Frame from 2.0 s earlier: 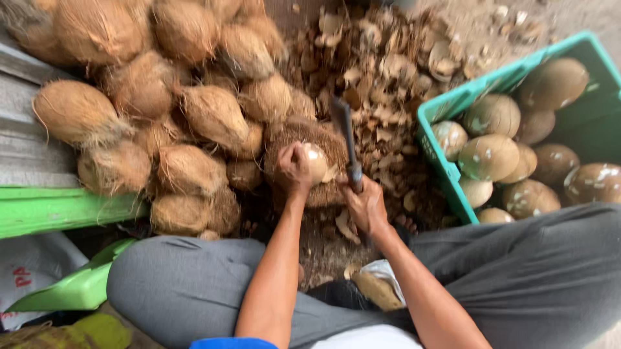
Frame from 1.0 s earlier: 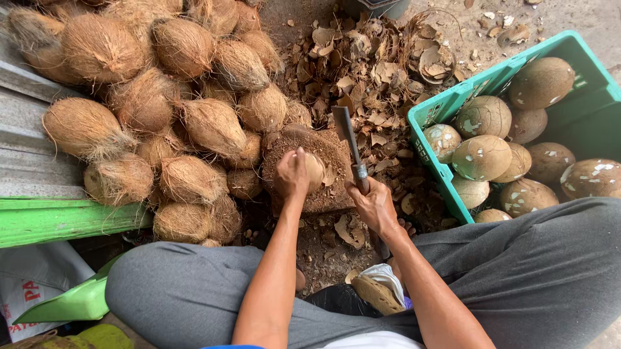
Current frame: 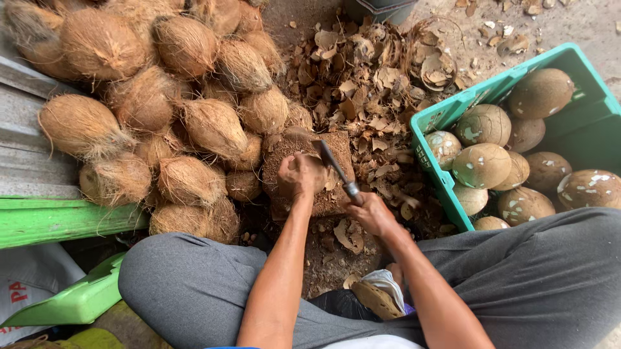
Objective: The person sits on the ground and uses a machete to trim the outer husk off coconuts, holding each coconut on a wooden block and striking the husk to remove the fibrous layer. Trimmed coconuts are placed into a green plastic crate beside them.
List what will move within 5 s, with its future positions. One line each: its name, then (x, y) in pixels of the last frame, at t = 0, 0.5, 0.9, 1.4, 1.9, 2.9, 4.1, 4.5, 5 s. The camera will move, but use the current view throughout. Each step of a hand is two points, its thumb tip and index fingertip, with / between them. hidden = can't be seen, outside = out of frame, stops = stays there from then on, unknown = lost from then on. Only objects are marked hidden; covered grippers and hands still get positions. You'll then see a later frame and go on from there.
machete with wooden handle: (349, 186) (355, 178) (351, 177) (347, 183) (346, 190) (339, 183) (326, 177) (347, 173) (373, 180)
smooth shelled coconut: (307, 173) (309, 170) (307, 173) (305, 172) (305, 174) (309, 150) hidden hidden hidden
small fibrous brown coconut: hidden hidden hidden hidden hidden hidden (166, 282) (166, 282) (176, 272)
left hand: (280, 161)/(280, 169) (299, 155)/(303, 163) (298, 156)/(300, 166) (290, 154)/(297, 167) (297, 153)/(302, 163) (322, 139)/(293, 131) (217, 180)/(204, 163) (156, 261)/(156, 260) (191, 269)/(193, 287)
right hand: (349, 207)/(345, 211) (343, 193)/(348, 205) (341, 197)/(347, 208) (341, 199)/(350, 212) (348, 207)/(347, 211) (341, 201)/(347, 204) (318, 194)/(334, 203) (346, 191)/(358, 200) (374, 198)/(384, 200)

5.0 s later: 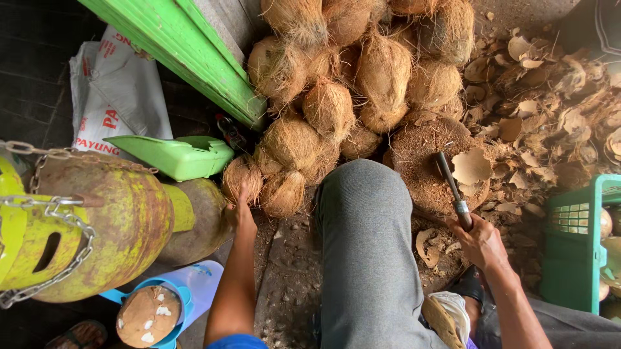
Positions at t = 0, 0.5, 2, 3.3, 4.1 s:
machete with wooden handle: (460, 206) (456, 219) (481, 172) (487, 192) (424, 194)
small fibrous brown coconut: (242, 179) (239, 179) (438, 141) (419, 158) (413, 162)
curved coconut shell piece: (472, 167) (467, 169) (563, 112) stops
left hand: (244, 184)/(232, 200) (229, 160)/(246, 157) (421, 124)/(396, 107) (395, 126)/(392, 139) (399, 131)/(383, 139)
right hand: (450, 222)/(457, 229) (451, 237)/(460, 242) (462, 192)/(461, 196) (457, 202)/(452, 200) (416, 212)/(421, 226)

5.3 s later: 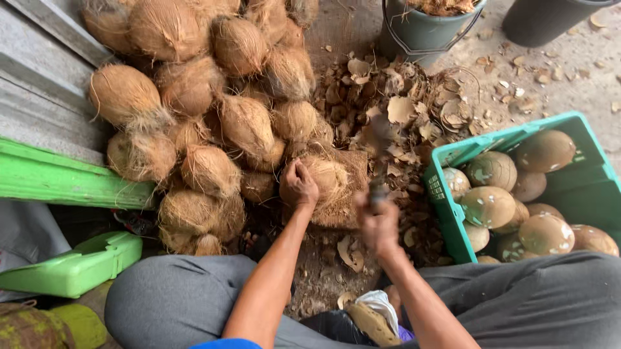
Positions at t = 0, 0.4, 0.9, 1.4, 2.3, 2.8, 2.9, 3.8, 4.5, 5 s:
machete with wooden handle: (377, 184) (351, 207) (409, 168) (388, 175) (360, 203) (352, 208) (353, 204) (347, 213) (365, 190) (351, 186)
small fibrous brown coconut: (318, 181) (313, 183) (318, 174) (318, 175) (314, 183) (310, 180) (311, 182) (310, 191) (302, 187) (299, 184)
tuft of coconut husk: hidden hidden hidden hidden hidden hidden hidden (340, 188) (337, 186) (329, 181)
left hand: (298, 163)/(298, 163) (309, 163)/(300, 168) (299, 152)/(304, 161) (302, 155)/(303, 157) (309, 165)/(308, 163) (312, 165)/(307, 162) (314, 163)/(304, 159) (304, 168)/(300, 169) (296, 167)/(290, 166) (307, 172)/(279, 169)
right hand: (361, 198)/(362, 206) (350, 226)/(356, 233) (378, 188)/(384, 209) (366, 198)/(368, 208) (349, 225)/(346, 224) (341, 227)/(349, 235) (343, 226)/(349, 230) (339, 232)/(349, 240) (353, 209)/(357, 221) (358, 208)/(363, 182)

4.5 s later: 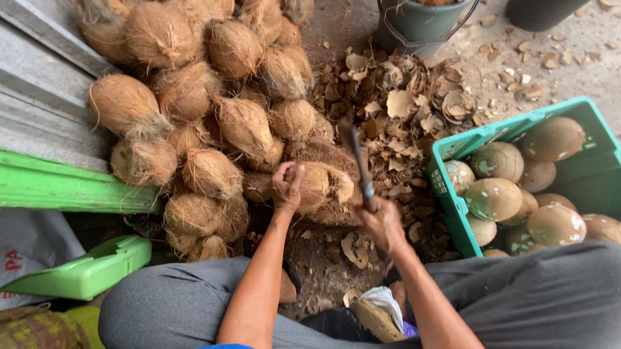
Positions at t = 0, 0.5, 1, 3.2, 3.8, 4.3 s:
machete with wooden handle: (367, 187) (353, 183) (349, 186) (349, 186) (345, 186) (423, 147)
small fibrous brown coconut: (306, 186) (303, 183) (299, 190) (313, 178) (303, 174) (315, 175)
tuft of coconut husk: (341, 183) (333, 179) (330, 195) hidden hidden hidden
left hand: (299, 166)/(294, 166) (310, 170)/(283, 169) (310, 189)/(286, 168) (333, 177)/(306, 157) (307, 157)/(285, 154) (317, 154)/(301, 157)
right hand: (357, 206)/(362, 219) (363, 205)/(367, 179) (325, 194)/(330, 191) outside (352, 216)/(361, 193) (405, 178)/(405, 172)

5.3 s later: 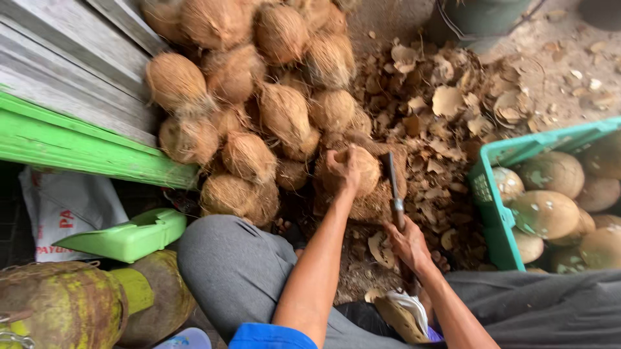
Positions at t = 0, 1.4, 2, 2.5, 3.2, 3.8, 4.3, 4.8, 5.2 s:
machete with wooden handle: (397, 204) (396, 195) (400, 197) (392, 197) (390, 199) (398, 195) (393, 201) (393, 198) (404, 190)
left hand: (353, 144)/(344, 157) (340, 142)/(340, 154) (340, 150)/(342, 162) (342, 148)/(344, 160) (342, 149)/(344, 160) (343, 150)/(345, 162) (347, 151)/(346, 162) (348, 153)/(347, 162) (341, 149)/(344, 162)
right hand: (387, 222)/(393, 227) (384, 214)/(388, 224) (384, 208)/(391, 223) (386, 212)/(390, 222) (383, 211)/(388, 226) (389, 216)/(392, 222) (386, 212)/(393, 226) (386, 217)/(387, 225) (390, 206)/(396, 222)

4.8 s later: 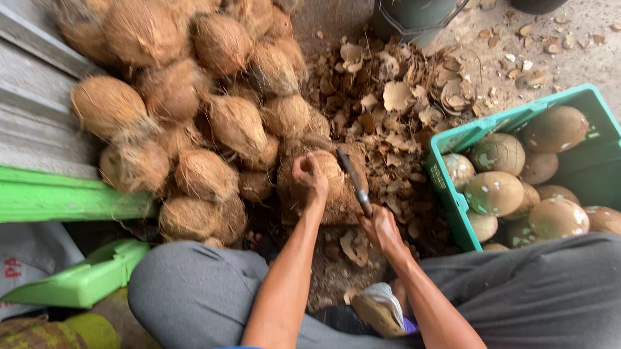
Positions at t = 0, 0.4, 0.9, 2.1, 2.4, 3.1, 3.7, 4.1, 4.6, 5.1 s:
machete with wooden handle: (361, 195) (370, 186) (369, 194) (357, 193) (354, 194) (354, 193) (373, 182) (364, 187) (361, 193) (363, 192)
left hand: (312, 155)/(313, 164) (306, 152)/(310, 164) (306, 152)/(312, 162) (306, 150)/(312, 162) (307, 153)/(312, 166) (311, 155)/(319, 163) (324, 160)/(311, 153) (308, 148)/(314, 151) (312, 152)/(317, 161) (315, 155)/(317, 160)
right hand: (357, 213)/(360, 222) (359, 203)/(367, 217) (352, 204)/(352, 213) (352, 207)/(353, 222) (348, 207)/(353, 222) (359, 203)/(359, 214) (363, 201)/(366, 210) (354, 204)/(359, 217) stops

